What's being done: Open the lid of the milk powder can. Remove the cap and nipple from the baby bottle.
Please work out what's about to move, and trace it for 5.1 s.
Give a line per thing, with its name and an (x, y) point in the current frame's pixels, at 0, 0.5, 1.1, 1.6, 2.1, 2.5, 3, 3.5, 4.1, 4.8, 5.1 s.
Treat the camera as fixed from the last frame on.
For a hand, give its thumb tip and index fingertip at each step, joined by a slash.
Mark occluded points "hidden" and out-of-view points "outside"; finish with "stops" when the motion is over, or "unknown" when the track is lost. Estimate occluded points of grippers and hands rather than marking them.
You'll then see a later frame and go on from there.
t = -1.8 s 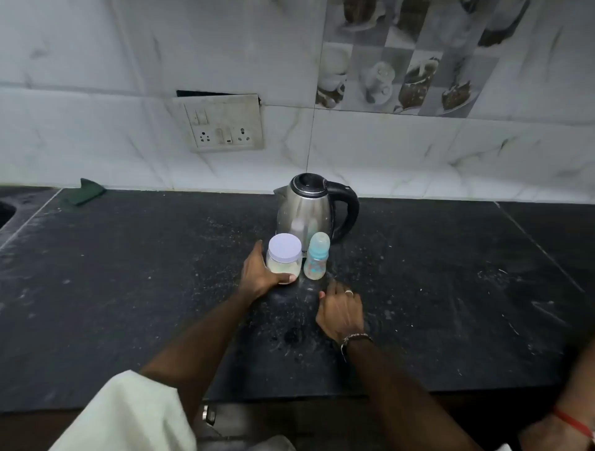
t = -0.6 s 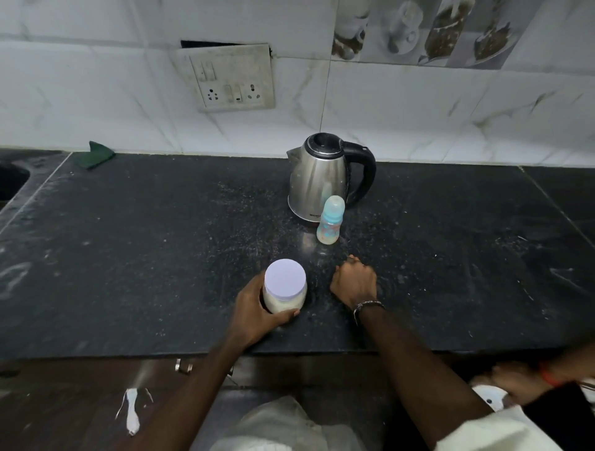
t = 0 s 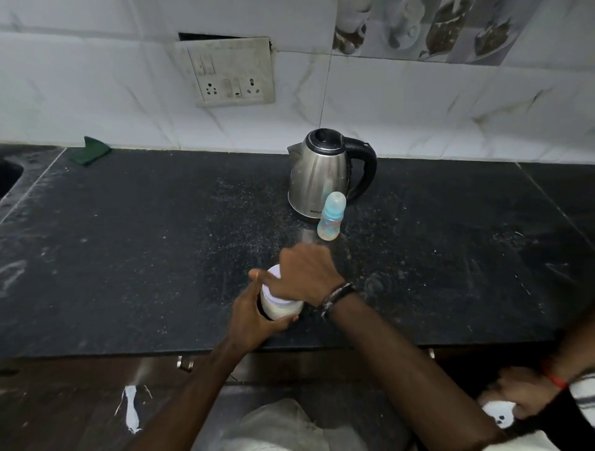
lavender jar lid: (276, 283) (270, 281) (273, 289) (267, 293) (268, 290) (318, 283) (322, 304) (321, 305) (327, 306) stops
clear baby bottle: (329, 226) (329, 226) (329, 226) (329, 226) (329, 226) (329, 226) (329, 226) (329, 226) (329, 226) (345, 259) (356, 281)
clear bottle cap: (336, 202) (336, 202) (336, 202) (336, 202) (336, 202) (336, 202) (336, 202) (336, 202) (334, 200) (353, 234) (366, 258)
bottle nipple with blue ring: (333, 213) (333, 213) (333, 213) (333, 213) (333, 213) (333, 213) (333, 213) (333, 213) (330, 212) (348, 246) (360, 269)
left hand: (296, 319)/(276, 282) (292, 318)/(277, 284) (293, 321)/(277, 288) (291, 320)/(279, 294) (293, 322)/(277, 289) (296, 321)/(279, 278) (297, 320)/(280, 276) (298, 320)/(280, 278) (301, 324)/(271, 272) (312, 304)/(259, 253) (363, 301)/(313, 241)
right hand: (254, 268)/(289, 267) (260, 292)/(279, 277) (250, 275)/(283, 267) (262, 308)/(260, 287) (271, 294)/(266, 272) (318, 297)/(326, 287) (328, 321)/(332, 307) (318, 315)/(325, 296) (324, 205)/(339, 187) (344, 240)/(362, 226) (354, 265)/(371, 250)

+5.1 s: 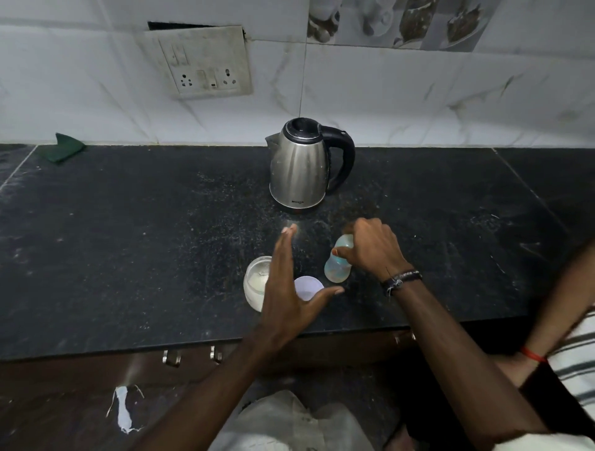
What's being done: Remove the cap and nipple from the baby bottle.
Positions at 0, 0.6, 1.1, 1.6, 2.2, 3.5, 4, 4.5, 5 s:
clear bottle cap: (345, 244) (348, 255) (354, 253) (360, 251) (394, 263) stops
bottle nipple with blue ring: (340, 256) (345, 264) (345, 264) (345, 264) (348, 263) (345, 259) (344, 265) (344, 270) (341, 264)
left hand: (340, 285)/(289, 228) (362, 284)/(348, 257) (352, 280)/(342, 267) (355, 285)/(345, 265) (355, 285)/(344, 258) (355, 285)/(347, 272) (355, 285)/(344, 267) stops
right hand: (333, 251)/(350, 236) (337, 264)/(349, 245) (328, 245)/(350, 253) (355, 264)/(357, 239) (387, 275)/(398, 256) (335, 264)/(355, 255) (353, 276)/(342, 261) (332, 260)/(346, 244) (341, 273)/(334, 255)

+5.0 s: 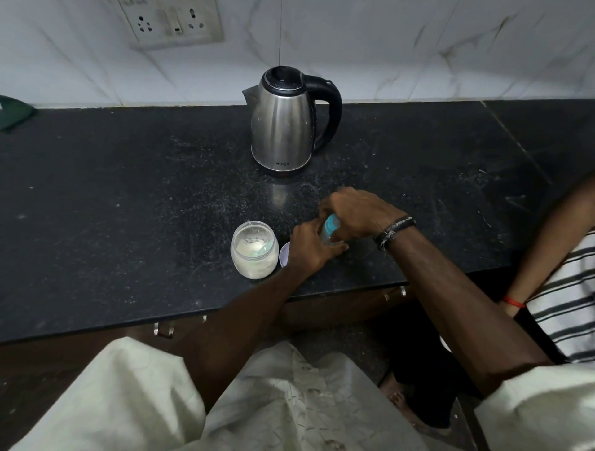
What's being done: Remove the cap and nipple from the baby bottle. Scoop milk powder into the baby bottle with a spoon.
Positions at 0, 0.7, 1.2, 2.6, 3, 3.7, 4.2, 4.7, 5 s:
bottle nipple with blue ring: (332, 224) (363, 200) (367, 243) stops
left hand: (346, 247)/(332, 228) (350, 247)/(335, 225) (345, 248)/(333, 224) (352, 220)/(310, 181) (265, 203)/(229, 181) (278, 276)/(230, 229) (278, 265)/(243, 234) (278, 264)/(247, 228) (277, 263)/(244, 229)
right hand: (331, 235)/(324, 216) (360, 213)/(352, 197) (367, 254)/(367, 240) (357, 212)/(368, 211) (335, 186)/(337, 189) (262, 233)/(264, 228) (261, 240)/(255, 226) (262, 242)/(260, 234) (257, 237)/(261, 231)

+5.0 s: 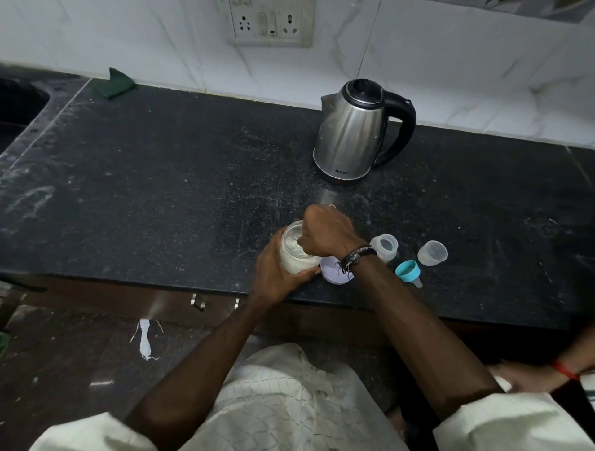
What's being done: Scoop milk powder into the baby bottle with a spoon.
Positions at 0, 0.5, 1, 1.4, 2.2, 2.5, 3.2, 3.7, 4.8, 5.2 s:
pale green measuring scoop: hidden (297, 247) (305, 242) (308, 240) (374, 217) (402, 229) (393, 245) stops
left hand: (322, 266)/(296, 226) (321, 267)/(298, 227) (322, 269)/(299, 230) (322, 269)/(298, 229) (370, 257)/(322, 189) (403, 272)/(367, 200) (393, 264)/(385, 239) (393, 264)/(381, 238) stops
right hand: (307, 237)/(314, 232) (302, 241)/(313, 241) (318, 231)/(336, 244) (329, 230)/(341, 244) (401, 214)/(398, 222) (431, 228)/(430, 237) (405, 239)/(417, 246) (393, 245)/(405, 241) (392, 246)/(403, 243) (394, 244)/(405, 245)

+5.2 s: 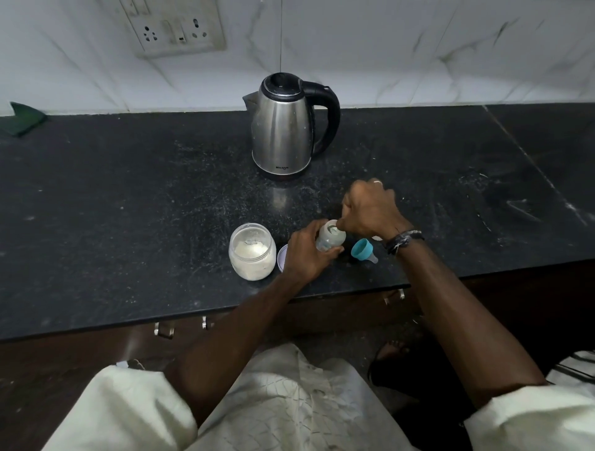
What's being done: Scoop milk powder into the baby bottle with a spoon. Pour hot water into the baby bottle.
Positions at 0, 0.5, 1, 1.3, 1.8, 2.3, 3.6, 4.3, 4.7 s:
pale green measuring scoop: (334, 228) (342, 209) (314, 177) (266, 210) (247, 246) (257, 250) stops
steel electric kettle: (283, 126) (283, 126) (283, 126) (283, 126) (283, 126) (283, 126) (287, 133) (375, 146) (397, 166)
left hand: (343, 248)/(328, 224) (345, 250)/(330, 226) (315, 214)/(277, 175) (163, 193)/(142, 187) (185, 241)/(173, 235) (188, 194)/(179, 189) (247, 155)/(243, 149) (343, 235)/(310, 196) (352, 250)/(331, 236)
right hand: (338, 228)/(347, 227) (353, 202)/(365, 204) (336, 159)/(346, 176) (278, 193)/(294, 204) (251, 237)/(259, 233) (267, 135)/(282, 161) (324, 90)/(328, 117) (443, 85)/(452, 107) (457, 98)/(453, 117)

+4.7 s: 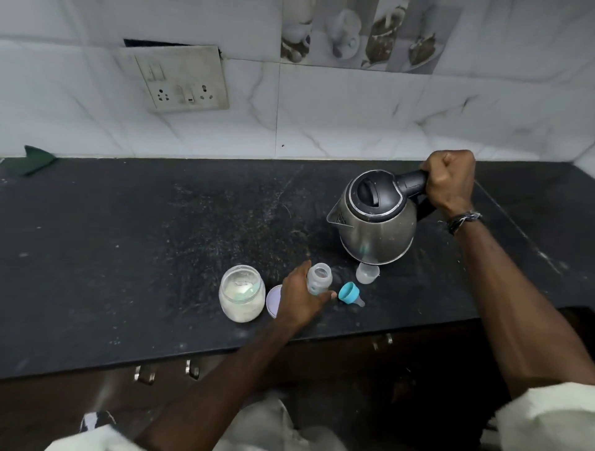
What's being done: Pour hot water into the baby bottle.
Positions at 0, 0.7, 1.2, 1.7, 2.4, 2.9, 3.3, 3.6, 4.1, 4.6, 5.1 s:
steel electric kettle: (377, 217) (360, 227) (361, 228) (362, 230) stops
left hand: (338, 294)/(318, 278) (331, 288)/(317, 268) stops
right hand: (425, 162)/(422, 178) (385, 171)/(394, 185) (376, 176)/(388, 187) (374, 182)/(384, 192) (368, 189)/(379, 196) (371, 189)/(384, 196) stops

